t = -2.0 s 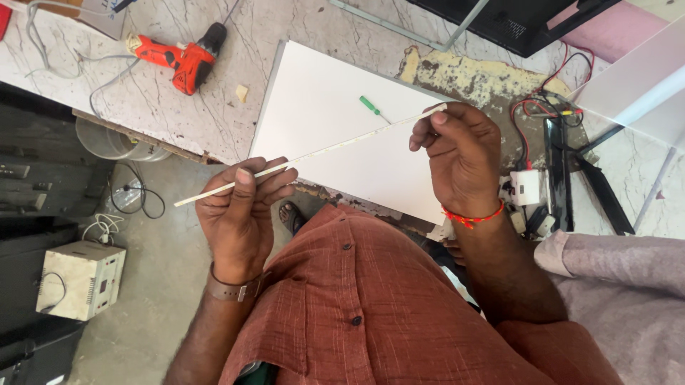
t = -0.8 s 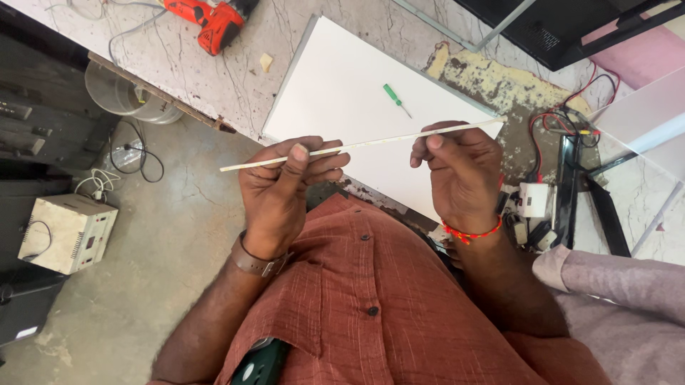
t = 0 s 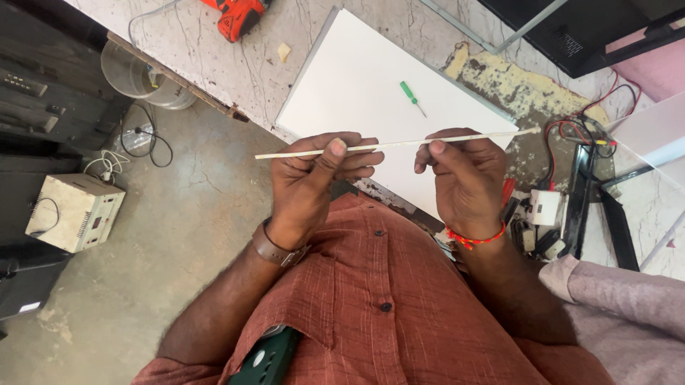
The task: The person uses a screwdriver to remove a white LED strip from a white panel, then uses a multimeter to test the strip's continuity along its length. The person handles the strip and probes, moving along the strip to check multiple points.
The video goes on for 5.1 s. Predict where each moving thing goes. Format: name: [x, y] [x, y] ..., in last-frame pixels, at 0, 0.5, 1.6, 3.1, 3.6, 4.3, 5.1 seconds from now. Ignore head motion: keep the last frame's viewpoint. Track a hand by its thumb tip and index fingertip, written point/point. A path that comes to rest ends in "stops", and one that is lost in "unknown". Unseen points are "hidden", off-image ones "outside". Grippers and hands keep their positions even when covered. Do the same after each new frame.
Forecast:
white LED strip: [397, 143] [410, 144] [413, 144] [431, 138] [430, 137] [426, 139] [347, 139]
left hand: [335, 144]/[357, 136] [352, 140]/[371, 133] [389, 154]/[397, 138] [357, 146]/[363, 135] [346, 143]/[354, 137] [314, 139]/[330, 139] [221, 143]/[245, 143]
right hand: [439, 148]/[435, 140] [430, 150]/[427, 143] [408, 150]/[407, 143] [430, 144]/[427, 141] [433, 141]/[430, 137] [432, 143]/[429, 139] [453, 136]/[452, 130]

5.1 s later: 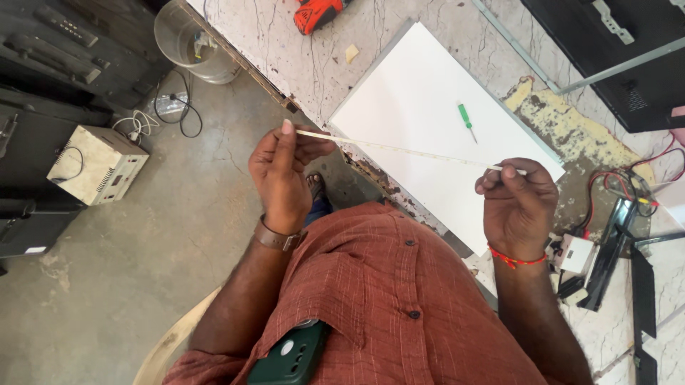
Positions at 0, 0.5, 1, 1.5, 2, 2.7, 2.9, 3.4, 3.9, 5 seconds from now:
white LED strip: [407, 151] [345, 151] [248, 119] [253, 112] [341, 185] [376, 160] [392, 160] [395, 186] [386, 196] [419, 180]
beige plastic chair: [182, 337] [182, 337] [182, 337] [182, 337] [182, 337] [162, 313] [193, 289] [225, 270] [243, 243] [233, 222]
left hand: [285, 128]/[307, 132] [300, 136]/[306, 136] [202, 118]/[209, 122] [207, 104]/[212, 112] [308, 175]/[320, 175] [243, 239]/[212, 221] [236, 253]/[207, 231] [248, 253]/[239, 249] [250, 217]/[246, 222] [247, 66]/[252, 80]
right hand: [509, 172]/[510, 165] [438, 180]/[443, 162] [432, 178]/[438, 175] [448, 173]/[450, 168] [388, 235]/[373, 217] [403, 204]/[404, 199] [416, 204]/[417, 200] [421, 224]/[423, 222] [419, 240]/[417, 232] [443, 234]/[442, 225]

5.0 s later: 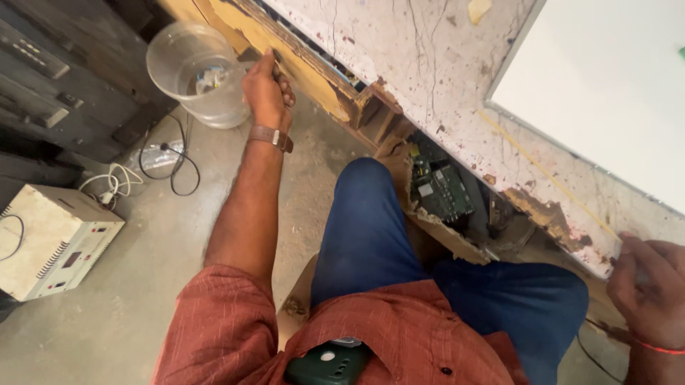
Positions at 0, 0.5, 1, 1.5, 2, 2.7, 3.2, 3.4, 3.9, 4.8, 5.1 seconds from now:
white LED strip: [551, 178] [573, 199] [571, 196] [619, 184] [592, 226] [589, 229] [607, 198] [612, 204] [621, 208] stops
wooden drawer full of wires: [294, 59] [284, 69] [278, 76] [307, 78] [287, 81] hidden hidden hidden hidden hidden hidden
left hand: [266, 48]/[275, 68] [222, 91]/[230, 113] [226, 89]/[235, 103] [235, 92]/[238, 103] [255, 147]/[248, 130] [340, 74]/[334, 54] [557, 232]/[569, 177] [556, 243]/[565, 195] [488, 216]/[509, 170] [575, 260]/[597, 211] [584, 260]/[595, 206]
right hand: [629, 257]/[625, 243] [630, 279]/[633, 265] [624, 278]/[628, 266] [630, 281]/[634, 271] [636, 281]/[639, 274] [648, 322]/[656, 305] outside outside outside [665, 383]/outside [666, 373]/[680, 361]

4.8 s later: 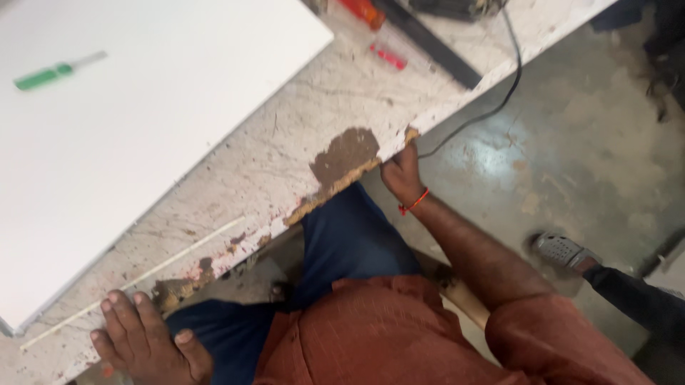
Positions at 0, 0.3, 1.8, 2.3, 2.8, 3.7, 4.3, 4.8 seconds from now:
red-tipped test probe: hidden hidden hidden hidden hidden outside [228, 264] outside
black-tipped test probe: hidden hidden hidden hidden hidden outside [234, 198] [255, 208]
left hand: [177, 326]/[137, 293] [171, 327]/[131, 297] [205, 325]/[151, 308] [222, 314]/[167, 300] [217, 312]/[166, 296] [184, 325]/[120, 309] [191, 306]/[168, 307] outside
right hand: [384, 153]/[371, 136] [374, 152]/[363, 139] outside outside outside outside [248, 225]/[246, 227] [237, 186]/[222, 132]

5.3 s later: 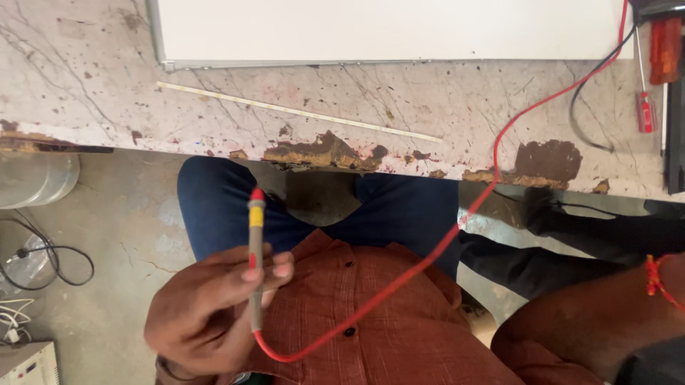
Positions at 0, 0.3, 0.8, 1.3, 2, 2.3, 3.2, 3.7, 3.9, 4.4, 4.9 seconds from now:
white LED strip: [300, 112] [300, 112] [306, 113] [321, 117] [318, 116] [319, 117] [341, 105] stops
red-tipped test probe: [256, 257] [228, 234] [292, 216] [312, 186] [317, 216] [321, 217] [371, 194] [394, 173] [394, 170] [395, 172] [398, 180]
black-tipped test probe: [525, 153] [503, 155] [471, 157] [481, 160] [457, 176] [463, 170] [546, 169] [523, 172] [507, 164] [488, 162] [489, 163]
left hand: [266, 283]/[255, 249] [260, 283]/[232, 271] [303, 216]/[297, 194] [324, 172]/[311, 149] [331, 199]/[322, 189] [335, 198]/[333, 176] [408, 164]/[405, 151] [426, 155]/[427, 144] [427, 156]/[431, 142] [424, 157]/[430, 140] [429, 166]/[439, 147]
right hand: [679, 203]/outside [603, 196]/[623, 187] [443, 133]/[447, 132] [449, 138]/[455, 141] [432, 163]/[434, 157] [433, 157]/[439, 153] [506, 150]/[508, 133] [491, 146]/[497, 137] [474, 140]/[480, 130] [457, 140]/[469, 127] [453, 148]/[468, 124]

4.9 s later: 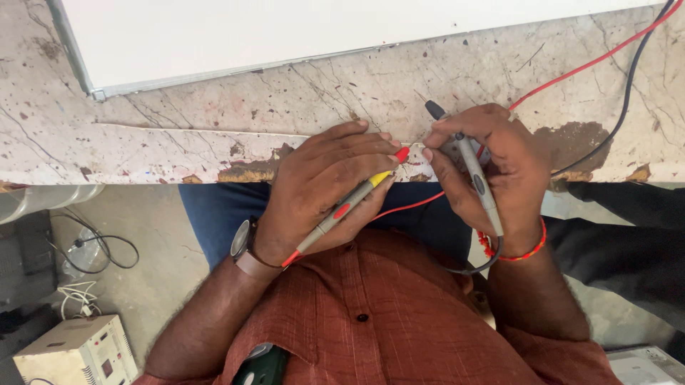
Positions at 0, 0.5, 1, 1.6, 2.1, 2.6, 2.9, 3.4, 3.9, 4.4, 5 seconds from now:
black-tipped test probe: [473, 169] [472, 168] [471, 168] [493, 205] stops
right hand: [430, 148]/[441, 122] [430, 148]/[439, 124] [434, 147]/[442, 125] [455, 162]/[470, 160] [445, 166]/[461, 168] stops

